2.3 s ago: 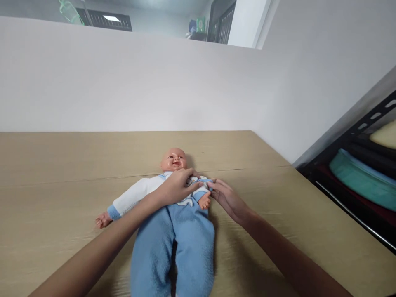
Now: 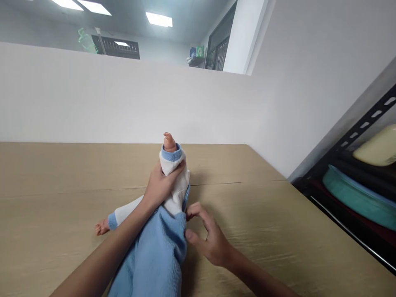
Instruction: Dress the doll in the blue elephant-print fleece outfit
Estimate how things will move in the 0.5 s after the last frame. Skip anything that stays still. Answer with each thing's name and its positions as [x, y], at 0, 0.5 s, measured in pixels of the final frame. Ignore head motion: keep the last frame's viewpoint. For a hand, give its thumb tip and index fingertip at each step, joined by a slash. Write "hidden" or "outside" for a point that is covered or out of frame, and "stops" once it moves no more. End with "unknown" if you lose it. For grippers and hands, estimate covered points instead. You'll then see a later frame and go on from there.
right hand: [183, 238]/[185, 225] [169, 237]/[176, 222]

